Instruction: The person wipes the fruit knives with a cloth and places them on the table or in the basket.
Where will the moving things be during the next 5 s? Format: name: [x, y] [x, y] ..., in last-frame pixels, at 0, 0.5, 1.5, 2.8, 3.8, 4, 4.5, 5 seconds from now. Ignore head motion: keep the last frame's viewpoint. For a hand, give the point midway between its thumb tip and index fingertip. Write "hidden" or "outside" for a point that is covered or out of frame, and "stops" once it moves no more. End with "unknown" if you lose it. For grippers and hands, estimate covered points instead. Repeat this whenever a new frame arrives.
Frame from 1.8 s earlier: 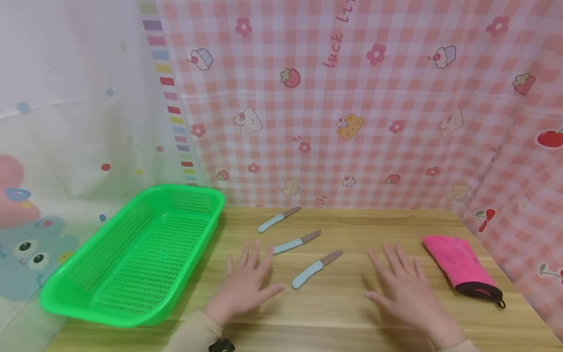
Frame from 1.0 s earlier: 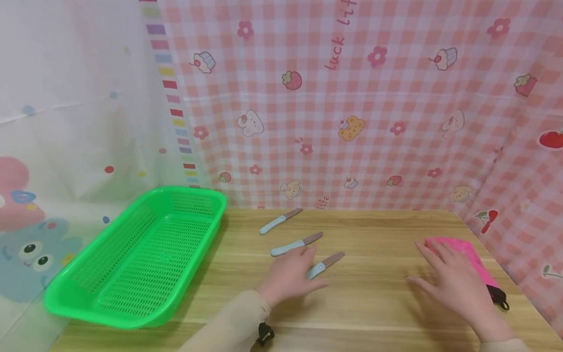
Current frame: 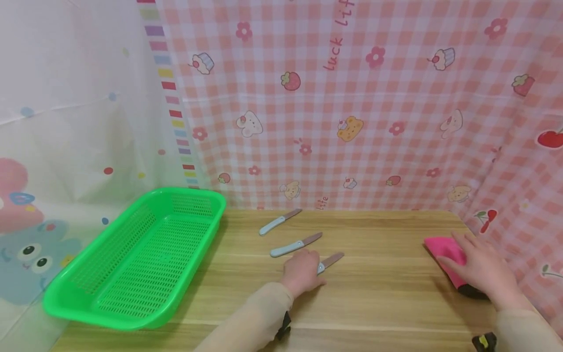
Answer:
fruit knife with light blue handle: [320, 268] [324, 271] [320, 251] [303, 253] stops
pink cloth with black trim: [457, 266] [457, 266] [455, 266] [446, 264] [380, 239] [363, 234] [335, 230] [323, 232]
left hand: [317, 269] [315, 269] [316, 253] [303, 249] [303, 246] [304, 246] stops
right hand: [435, 242] [435, 238] [438, 238] [430, 249] [372, 229] [359, 227] [334, 228] [320, 233]

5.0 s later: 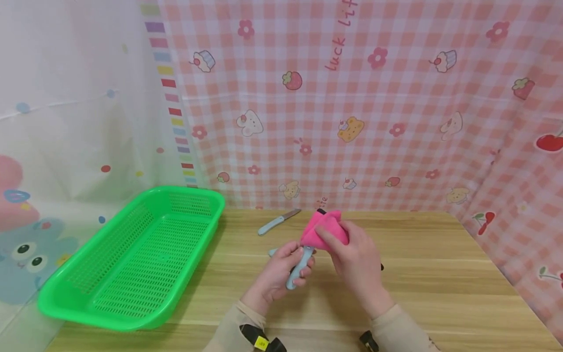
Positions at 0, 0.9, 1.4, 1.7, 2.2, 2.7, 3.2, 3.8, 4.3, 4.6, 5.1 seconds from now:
pink cloth with black trim: [326, 234] [339, 221] [345, 218] [351, 215] [359, 216] [356, 220] [337, 230] [327, 235] [330, 230] [335, 225] [341, 219]
right hand: [320, 234] [333, 223] [338, 220] [344, 217] [351, 215] [348, 220] [332, 230] [322, 236] [324, 232] [328, 226] [334, 220]

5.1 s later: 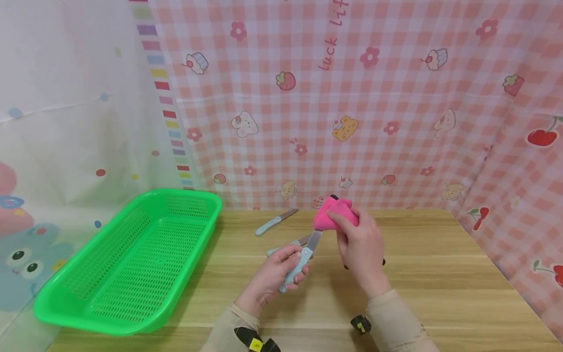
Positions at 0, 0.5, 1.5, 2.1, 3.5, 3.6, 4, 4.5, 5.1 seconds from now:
fruit knife with light blue handle: [305, 256] [307, 258] [300, 252] [297, 247] [298, 242] [299, 244] stops
pink cloth with black trim: [337, 218] [346, 213] [357, 226] [360, 227] [333, 238] [331, 239] [331, 241] [336, 241] [351, 236]
left hand: [304, 252] [305, 254] [300, 248] [296, 244] [293, 238] [295, 240] stops
right hand: [330, 219] [339, 215] [350, 223] [352, 225] [323, 240] [322, 241] [322, 244] [328, 241] [343, 237]

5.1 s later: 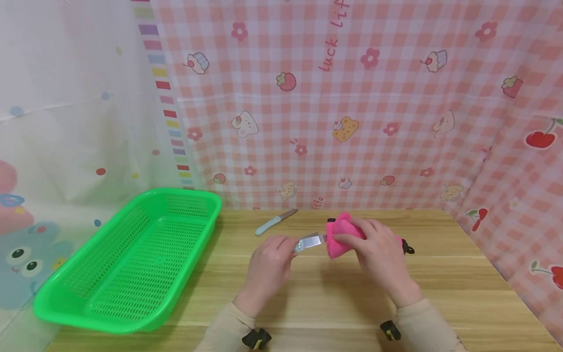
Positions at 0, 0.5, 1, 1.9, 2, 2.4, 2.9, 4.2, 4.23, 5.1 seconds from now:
pink cloth with black trim: [350, 237] [359, 236] [358, 236] [332, 242] [331, 243] [330, 244] [334, 244] [354, 242] [354, 242] [360, 243]
right hand: [342, 237] [350, 236] [350, 237] [326, 243] [325, 244] [323, 246] [327, 245] [346, 243] [346, 243] [351, 243]

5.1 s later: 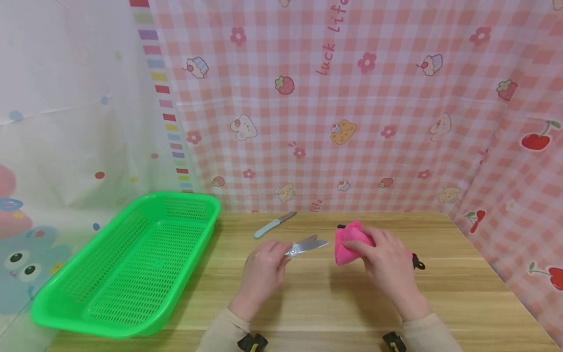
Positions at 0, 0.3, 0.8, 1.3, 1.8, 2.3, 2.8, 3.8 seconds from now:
fruit knife with light blue handle: [292, 250] [294, 250] [299, 252] [301, 254] [299, 254] [297, 252] [293, 249] [210, 201]
pink cloth with black trim: [359, 244] [348, 244] [332, 247] [329, 249] [337, 249] [349, 248] [356, 249] [369, 253]
left hand: [290, 248] [292, 247] [297, 248] [297, 249] [297, 249] [295, 249] [290, 246] [213, 200]
right hand: [350, 245] [340, 245] [325, 249] [323, 251] [329, 250] [341, 248] [348, 250] [359, 252]

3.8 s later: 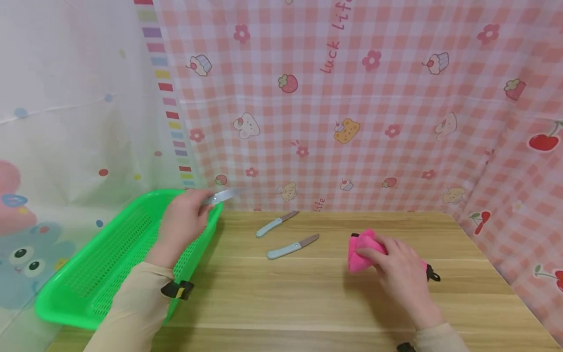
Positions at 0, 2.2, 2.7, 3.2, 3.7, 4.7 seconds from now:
fruit knife with light blue handle: [212, 199] hidden hidden [138, 260] stops

